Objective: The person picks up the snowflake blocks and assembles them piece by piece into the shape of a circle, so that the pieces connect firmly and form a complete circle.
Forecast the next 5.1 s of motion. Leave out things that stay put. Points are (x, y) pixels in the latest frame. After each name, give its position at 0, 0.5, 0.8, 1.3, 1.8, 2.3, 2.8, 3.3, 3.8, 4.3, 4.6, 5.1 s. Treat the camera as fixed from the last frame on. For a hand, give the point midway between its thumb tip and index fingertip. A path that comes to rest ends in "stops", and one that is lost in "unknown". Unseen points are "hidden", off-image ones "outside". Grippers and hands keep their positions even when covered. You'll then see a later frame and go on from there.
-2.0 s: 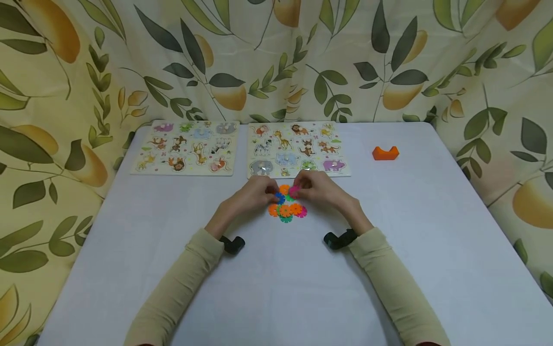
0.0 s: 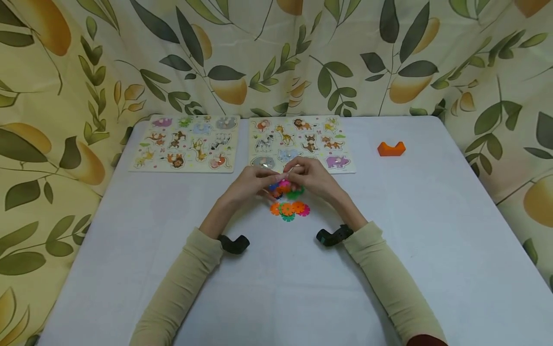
dark green snowflake block: (298, 190) (298, 190) (298, 188) (293, 179) (287, 177) (287, 177) (285, 176) (283, 172) (281, 171) (282, 173) stops
orange snowflake block: (288, 188) (288, 188) (288, 188) (288, 188) (288, 188) (288, 188) (288, 188) (286, 186) (290, 177) (292, 170) stops
right hand: (295, 173) (306, 179) (308, 186) (306, 179) (300, 176) (297, 178) (294, 177) (296, 187) (302, 175) (304, 167) stops

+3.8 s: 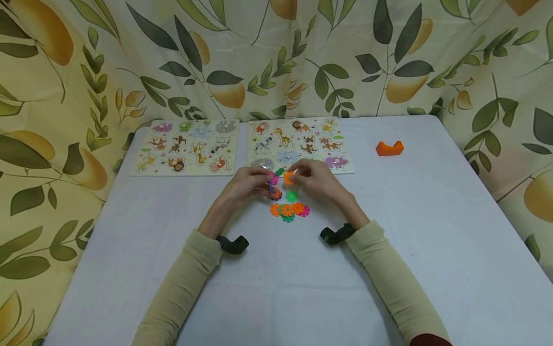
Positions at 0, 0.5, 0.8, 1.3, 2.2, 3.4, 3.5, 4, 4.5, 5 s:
blue snowflake block: (270, 188) (269, 188) (268, 188) (270, 190) (269, 190) (267, 204) stops
pink snowflake block: (273, 179) (273, 180) (272, 181) (274, 182) (274, 186) (263, 193) stops
dark green snowflake block: (279, 172) (280, 174) (280, 175) (282, 177) (281, 179) (268, 185) stops
orange snowflake block: (289, 178) (291, 171) (291, 172) (290, 173) (287, 176) (274, 177) stops
orange snowflake block: (276, 193) (276, 193) (276, 193) (276, 193) (276, 193) (275, 192) (275, 192) (282, 183) (285, 172) (282, 174)
right hand: (300, 176) (302, 168) (301, 168) (300, 170) (295, 170) (286, 192) (286, 193) (296, 182) (299, 171) (297, 173)

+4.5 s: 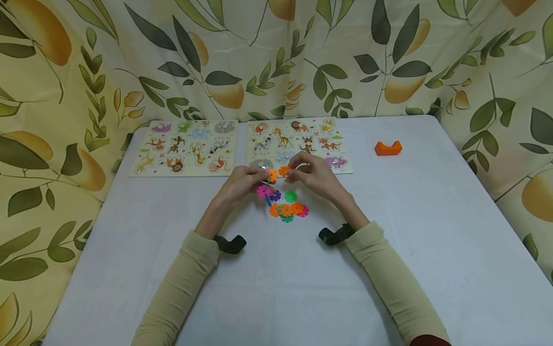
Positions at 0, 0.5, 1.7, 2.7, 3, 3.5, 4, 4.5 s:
blue snowflake block: (268, 201) (265, 204) (265, 202) (269, 201) (270, 202) (267, 209) (275, 226) (273, 221)
pink snowflake block: (264, 191) (263, 193) (259, 194) (262, 193) (263, 195) (263, 199) (266, 218) (264, 216)
dark green snowflake block: (267, 183) (268, 185) (261, 185) (263, 183) (265, 185) (267, 191) (267, 207) (261, 205)
orange snowflake block: (271, 176) (273, 178) (266, 178) (267, 174) (269, 176) (271, 182) (268, 196) (260, 194)
orange snowflake block: (284, 172) (281, 174) (271, 171) (272, 168) (274, 170) (276, 177) (274, 190) (264, 184)
purple snowflake block: (275, 195) (275, 195) (275, 195) (286, 168) (285, 168) (287, 173) (283, 184) (270, 177)
right hand: (298, 171) (296, 174) (287, 188) (297, 166) (297, 164) (296, 168) (291, 176) (301, 189)

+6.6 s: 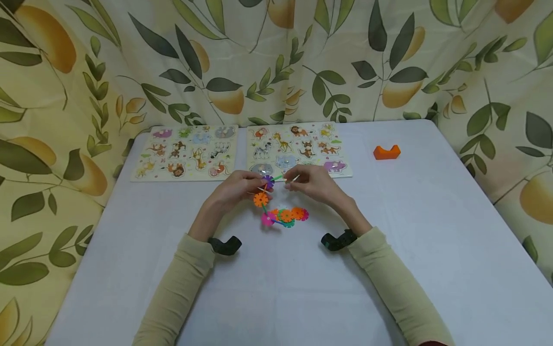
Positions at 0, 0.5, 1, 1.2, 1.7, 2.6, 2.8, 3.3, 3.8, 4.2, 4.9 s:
blue snowflake block: (277, 223) (280, 223) (281, 226) (283, 229) (282, 232) (274, 244) (275, 249) (294, 235) (296, 235) stops
pink snowflake block: (268, 219) (270, 221) (271, 223) (271, 225) (271, 229) (265, 239) (265, 244) (283, 237) (286, 236) stops
dark green snowflake block: (264, 210) (265, 212) (266, 215) (267, 217) (267, 220) (259, 230) (259, 235) (274, 233) (277, 233) (279, 233) (281, 235)
orange snowflake block: (261, 199) (261, 201) (262, 205) (263, 207) (264, 209) (256, 221) (254, 225) (266, 228) (269, 227) stops
orange snowflake block: (263, 189) (263, 192) (264, 195) (265, 197) (267, 199) (260, 212) (256, 216) (262, 218) (265, 218) stops
purple snowflake block: (268, 182) (267, 185) (269, 188) (271, 190) (272, 192) (264, 204) (259, 206) (260, 207) (263, 208) stops
light green snowflake block: (279, 180) (275, 179) (277, 183) (279, 185) (281, 187) (270, 198) stops
orange snowflake block: (287, 215) (286, 215) (293, 192) (295, 186) (292, 186) (280, 195) (276, 198) (270, 191) stops
light green snowflake block: hidden hidden (288, 205) (288, 205) (288, 205) (288, 205) (288, 205) (288, 205) (288, 196) (283, 189) (281, 189)
left hand: (278, 184) (276, 186) (279, 189) (280, 190) (282, 192) stops
right hand: (295, 184) (296, 215) (304, 190) (305, 184) (302, 182) (288, 188) (283, 188) (298, 203) (297, 192) (293, 185) (292, 189)

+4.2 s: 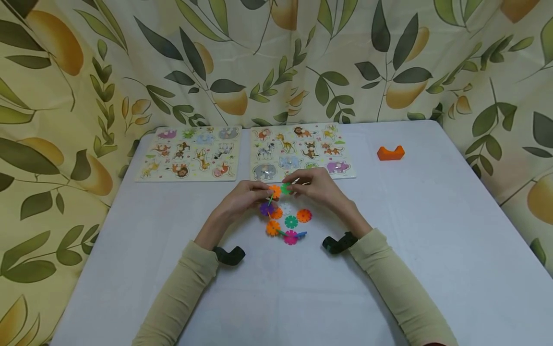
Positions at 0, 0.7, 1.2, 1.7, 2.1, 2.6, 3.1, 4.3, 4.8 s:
light green snowflake block: (270, 199) (271, 201) (264, 202) (265, 202) (264, 202) (267, 203) (268, 205) (265, 209) (264, 209)
orange snowflake block: (275, 192) (274, 194) (268, 193) (268, 194) (268, 193) (270, 194) (271, 195) (266, 202) (266, 202)
light green snowflake block: (286, 189) (284, 189) (276, 187) (277, 188) (277, 188) (279, 188) (279, 190) (274, 192) (273, 193)
orange snowflake block: (276, 212) (276, 212) (276, 212) (281, 203) (289, 185) (288, 182) (287, 183) (277, 185) (278, 185)
right hand: (296, 186) (295, 189) (291, 194) (291, 205) (300, 183) (299, 180) (297, 181) (299, 207) (300, 211)

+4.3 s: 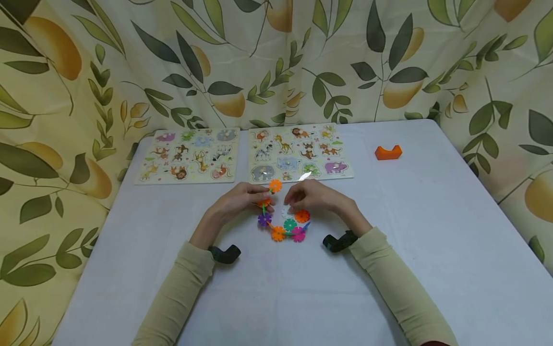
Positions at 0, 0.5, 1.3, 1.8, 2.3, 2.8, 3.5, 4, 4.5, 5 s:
blue snowflake block: (306, 227) (306, 227) (305, 227) (306, 227) (310, 228) (316, 224) stops
pink snowflake block: (298, 235) (298, 236) (299, 234) (298, 234) (304, 236) (312, 233) stops
dark green snowflake block: (288, 235) (288, 236) (288, 235) (289, 235) (293, 237) (303, 238) stops
orange snowflake block: (277, 234) (276, 233) (278, 234) (278, 234) (283, 236) (294, 242) (292, 241) (293, 242) stops
orange snowflake block: (270, 228) (269, 228) (270, 228) (270, 228) (275, 231) (284, 239) (283, 239) (283, 239) (284, 239) (288, 241)
purple snowflake block: (264, 220) (263, 220) (264, 220) (264, 220) (268, 223) (275, 235) stops
light green snowflake block: (263, 210) (263, 210) (263, 211) (264, 211) (268, 214) (271, 227) (269, 226) (270, 225) stops
orange snowflake block: (264, 203) (264, 203) (264, 203) (264, 203) (268, 206) (267, 217) stops
light green snowflake block: (271, 193) (271, 193) hidden hidden hidden (270, 208) stops
orange snowflake block: (275, 185) (275, 186) (276, 188) (276, 187) (278, 190) (272, 199) stops
white snowflake block: (287, 211) (287, 212) (288, 187) (286, 184) (287, 187) (284, 194) stops
orange snowflake block: (302, 216) (302, 216) (302, 216) (302, 216) (302, 216) (302, 216) (299, 216) (293, 190) (291, 190) (289, 190)
right hand: (297, 207) (298, 212) (298, 186) (299, 184) (299, 187) (295, 195) (312, 212) (306, 189) (303, 187) (299, 187)

